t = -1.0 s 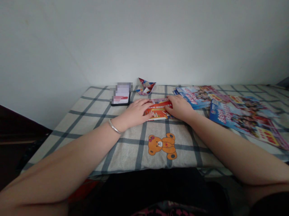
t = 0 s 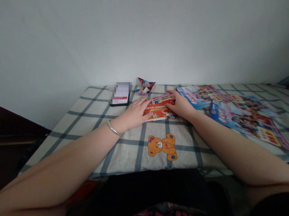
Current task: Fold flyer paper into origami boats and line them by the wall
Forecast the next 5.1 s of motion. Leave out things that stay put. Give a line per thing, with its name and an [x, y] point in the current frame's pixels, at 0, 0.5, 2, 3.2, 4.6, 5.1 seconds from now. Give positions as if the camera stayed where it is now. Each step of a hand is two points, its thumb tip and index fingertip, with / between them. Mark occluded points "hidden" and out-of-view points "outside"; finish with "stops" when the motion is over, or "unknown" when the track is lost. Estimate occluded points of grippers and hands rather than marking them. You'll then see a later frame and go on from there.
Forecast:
left hand: [152, 113]/[151, 101] [149, 110]/[148, 96] [146, 104]/[148, 99] [144, 103]/[146, 99] [145, 105]/[145, 106] [144, 106]/[145, 106]
right hand: [167, 105]/[166, 92] [166, 107]/[167, 99] [167, 102]/[170, 101] [167, 101]/[168, 98] [167, 107]/[166, 105] [167, 107]/[166, 106]

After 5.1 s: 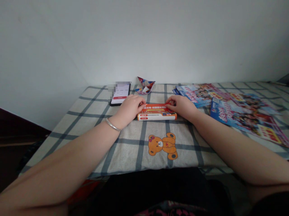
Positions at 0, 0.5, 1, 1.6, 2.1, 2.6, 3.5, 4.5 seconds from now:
left hand: [144, 105]/[145, 105] [144, 107]/[147, 109] [146, 108]/[147, 109] [150, 116]/[145, 110] [155, 118]/[147, 110] [155, 120]/[148, 111] [150, 123]/[146, 111] [143, 124]/[148, 110]
right hand: [167, 106]/[166, 105] [165, 108]/[163, 107] [163, 113]/[161, 109] [161, 114]/[162, 110] [159, 116]/[163, 110] [158, 123]/[163, 108] [160, 124]/[163, 108] [166, 123]/[163, 109]

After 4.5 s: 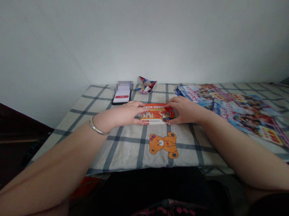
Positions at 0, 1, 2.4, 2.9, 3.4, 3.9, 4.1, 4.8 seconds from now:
red-orange folded flyer: [156, 113] [156, 104] [157, 104] [156, 102] [157, 102] [157, 104] [156, 104] [158, 101]
left hand: [144, 123]/[149, 110] [154, 115]/[152, 114] [150, 107]/[148, 110] [148, 105]/[146, 108] [147, 104]/[148, 106] [152, 110]/[153, 111] [149, 108]/[150, 110] [137, 101]/[139, 102]
right hand: [166, 123]/[164, 109] [162, 111]/[163, 113] [166, 108]/[164, 108] [170, 106]/[168, 105] [167, 103]/[165, 102] [161, 111]/[158, 113] [164, 110]/[163, 112] [174, 106]/[175, 107]

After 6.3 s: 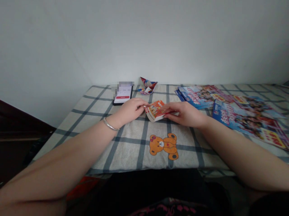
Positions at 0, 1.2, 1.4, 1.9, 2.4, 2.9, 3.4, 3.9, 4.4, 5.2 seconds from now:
left hand: [143, 106]/[150, 106] [156, 109]/[156, 106] [156, 109]/[157, 107] [156, 110]/[157, 108] [151, 106]/[153, 104] [151, 106]/[153, 105] [148, 106]/[150, 105] [148, 108]/[149, 109] [149, 108]/[151, 109] [152, 111]/[149, 113]
right hand: [165, 116]/[160, 113] [160, 109]/[164, 109] [161, 109]/[164, 109] [161, 108]/[164, 109] [163, 109]/[164, 105] [162, 107]/[164, 106] [166, 106]/[166, 106] [166, 107]/[165, 108] [165, 108]/[165, 109] [162, 114]/[161, 110]

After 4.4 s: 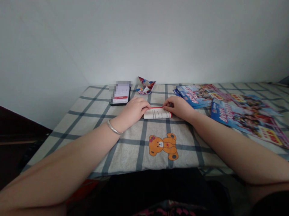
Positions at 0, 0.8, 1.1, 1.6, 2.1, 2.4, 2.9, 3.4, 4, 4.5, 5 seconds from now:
left hand: [148, 108]/[149, 109] [151, 111]/[148, 113] [151, 111]/[148, 113] [153, 114]/[149, 115] [155, 117]/[150, 115] [149, 116]/[149, 114] [144, 115]/[148, 115] [149, 116]/[148, 114] [153, 116]/[148, 115] [154, 118]/[148, 116] [152, 115]/[147, 116]
right hand: [164, 108]/[164, 108] [161, 114]/[160, 110] [159, 115]/[158, 113] [155, 116]/[159, 112] [160, 115]/[159, 111] [166, 115]/[158, 110] [171, 114]/[158, 112] [165, 112]/[160, 110] [165, 111]/[160, 112] [162, 114]/[158, 115] [162, 117]/[156, 119]

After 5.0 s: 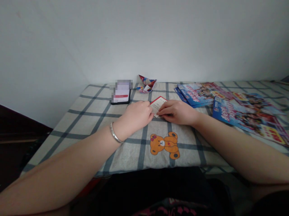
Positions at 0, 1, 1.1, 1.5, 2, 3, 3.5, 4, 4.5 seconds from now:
left hand: [153, 113]/[148, 114] [154, 114]/[149, 114] [154, 115]/[149, 113] [158, 115]/[149, 113] [156, 116]/[149, 111] [150, 113]/[149, 111] [153, 116]/[154, 103] [153, 109]/[157, 95] [152, 112]/[165, 103]
right hand: [163, 116]/[157, 117] [164, 117]/[158, 118] [165, 115]/[160, 117] [170, 107]/[170, 109] [170, 104]/[172, 106] [175, 101]/[175, 104] [169, 109]/[164, 100] [170, 105]/[166, 90] [170, 106]/[163, 93]

